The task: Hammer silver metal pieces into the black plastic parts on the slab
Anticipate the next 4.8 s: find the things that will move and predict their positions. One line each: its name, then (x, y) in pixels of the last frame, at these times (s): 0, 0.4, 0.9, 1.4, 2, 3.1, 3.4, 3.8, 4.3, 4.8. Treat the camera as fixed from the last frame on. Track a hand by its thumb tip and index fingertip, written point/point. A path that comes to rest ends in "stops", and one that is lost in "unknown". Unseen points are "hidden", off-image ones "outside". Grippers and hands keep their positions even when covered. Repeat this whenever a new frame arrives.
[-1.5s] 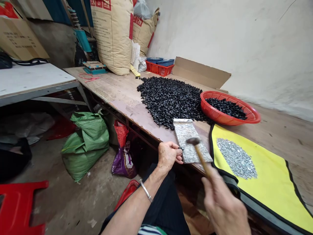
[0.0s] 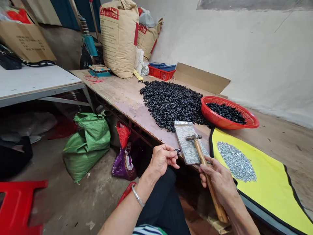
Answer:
small black plastic part: (178, 151) (175, 157) (215, 123) hidden hidden hidden hidden hidden hidden hidden
small black plastic part: hidden hidden hidden hidden hidden (175, 152) (182, 164) (177, 165) (178, 169) (180, 172)
tiny silver metal piece: hidden hidden hidden hidden hidden hidden (183, 164) (177, 162) (178, 167) (180, 170)
left hand: (177, 152)/(174, 152) (174, 160)/(171, 160) (176, 163)/(174, 162) (164, 153)/(162, 156) (168, 130)/(169, 127) (176, 151)/(172, 151) (180, 162)/(178, 161) (178, 164)/(176, 164) (179, 168)/(176, 169) (182, 170)/(179, 172)
right hand: (201, 162)/(201, 155) (192, 157)/(189, 167) (215, 121)/(214, 128) (233, 155)/(232, 158) (241, 158)/(238, 159) (226, 167)/(227, 165) (187, 166)/(186, 165) (180, 164)/(180, 161) (179, 169)/(180, 167) (181, 173)/(183, 172)

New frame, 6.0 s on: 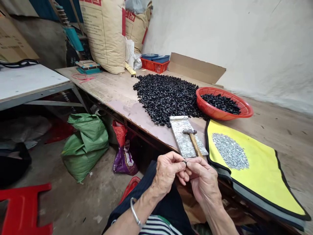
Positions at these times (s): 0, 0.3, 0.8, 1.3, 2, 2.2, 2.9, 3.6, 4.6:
wooden-handled hammer: (198, 151) (198, 151) (200, 156) (203, 157) (201, 158) (200, 158) (198, 158) (200, 157) (210, 150)
small black plastic part: (185, 162) (185, 154) (179, 143) stops
tiny silver metal piece: (186, 161) (186, 153) hidden hidden hidden hidden hidden hidden hidden
left hand: (188, 163)/(185, 164) (187, 153)/(185, 154) (179, 141)/(178, 143) (180, 142)/(178, 142) stops
right hand: (188, 162)/(191, 165) (187, 153)/(188, 155) (195, 156)/(199, 157) (198, 152)/(198, 159) (201, 167)/(201, 158) (200, 166)/(199, 157) (198, 165)/(198, 157) (201, 165)/(202, 154) (207, 163)/(210, 147)

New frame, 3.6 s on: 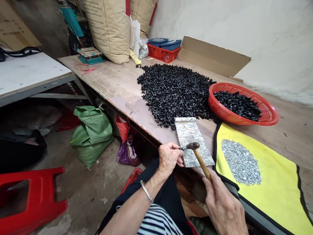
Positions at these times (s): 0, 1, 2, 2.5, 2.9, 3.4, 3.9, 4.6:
wooden-handled hammer: (206, 171) (220, 169) (209, 170) (206, 164) (203, 159) (203, 160) (207, 183) (214, 177)
small black plastic part: (181, 149) (182, 149) (181, 149) (179, 155) (176, 156) (174, 154) (181, 152) (183, 153)
left hand: (183, 152)/(182, 151) (183, 152)/(182, 151) (183, 152)/(180, 150) (176, 158)/(174, 154) (173, 159)/(173, 156) (172, 157)/(170, 153) (183, 155)/(181, 152) (183, 156)/(182, 154)
right hand: (205, 180)/(208, 168) (213, 181)/(220, 165) (204, 174)/(206, 165) unknown

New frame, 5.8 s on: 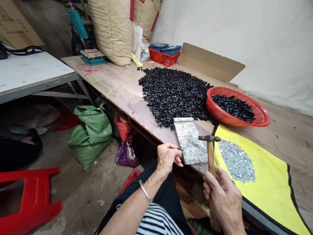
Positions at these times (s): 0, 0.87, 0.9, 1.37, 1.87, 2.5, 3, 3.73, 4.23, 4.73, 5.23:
wooden-handled hammer: (212, 169) (208, 158) (216, 158) stops
small black plastic part: (180, 150) (179, 154) (179, 155) (184, 162) hidden hidden hidden hidden hidden hidden hidden
small black plastic part: hidden hidden hidden hidden hidden hidden (160, 123) (173, 134) (181, 153) (179, 154) (181, 158)
left hand: (181, 152)/(179, 151) (176, 158)/(176, 154) (177, 158)/(177, 154) (185, 164)/(183, 163) (177, 157)/(176, 157) (157, 126)/(158, 124) (163, 126)/(161, 124) (173, 133)/(172, 132) (181, 152)/(180, 151) (180, 154)/(179, 152) (182, 157)/(180, 157)
right hand: (207, 171)/(208, 165) (200, 162)/(196, 160) (198, 161)/(193, 160) (186, 159)/(187, 168) (243, 110)/(238, 115) (235, 157)/(234, 158) (234, 161)/(232, 163) unknown

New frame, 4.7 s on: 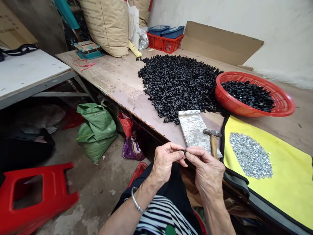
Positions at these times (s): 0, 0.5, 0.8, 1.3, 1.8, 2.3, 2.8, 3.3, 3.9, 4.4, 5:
wooden-handled hammer: (215, 151) (215, 151) (215, 151) (215, 151) (217, 167) (229, 180) (217, 174) (216, 171) (239, 174) (230, 178) (229, 178)
small black plastic part: (184, 152) (187, 157) (185, 160) (188, 159) (186, 151) (190, 148) stops
tiny silver metal piece: (186, 151) (188, 155) (185, 158) (189, 156) (188, 149) hidden hidden hidden hidden hidden hidden
left hand: (186, 152)/(184, 150) (188, 156)/(186, 155) (187, 158)/(184, 160) (188, 158)/(185, 156) (190, 151)/(185, 150) (193, 151)/(189, 149) (192, 151)/(189, 150) (191, 151)/(188, 151) stops
right hand: (186, 152)/(189, 152) (188, 157)/(191, 156) (186, 159)/(188, 158) (192, 158)/(194, 153) (209, 157)/(215, 155) (218, 162)/(215, 164) (216, 179)/(215, 166) (213, 176)/(215, 164) (230, 184)/(237, 166) (221, 181)/(227, 167) (213, 179)/(219, 165)

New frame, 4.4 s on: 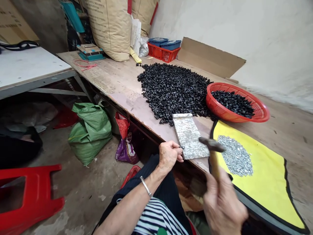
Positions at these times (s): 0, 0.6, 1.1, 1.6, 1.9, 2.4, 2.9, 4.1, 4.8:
wooden-handled hammer: (215, 170) (214, 170) (205, 169) (203, 151) (208, 151) stops
small black plastic part: (182, 148) (181, 147) (175, 147) (168, 149) (174, 155) (180, 159) (182, 157) hidden hidden
left hand: (183, 150)/(181, 150) (183, 149)/(181, 151) (175, 149)/(173, 149) (165, 151)/(164, 152) (171, 156)/(170, 156) (177, 162)/(176, 162) (177, 159)/(176, 157) (162, 123)/(160, 123) (155, 123)/(157, 120)
right hand: (208, 175)/(213, 162) (202, 173)/(207, 161) (200, 158)/(203, 151) (197, 155)/(196, 154) (177, 154)/(175, 153) (181, 159)/(181, 158) (188, 148)/(190, 157) (232, 152)/(232, 157) (238, 156)/(237, 156)

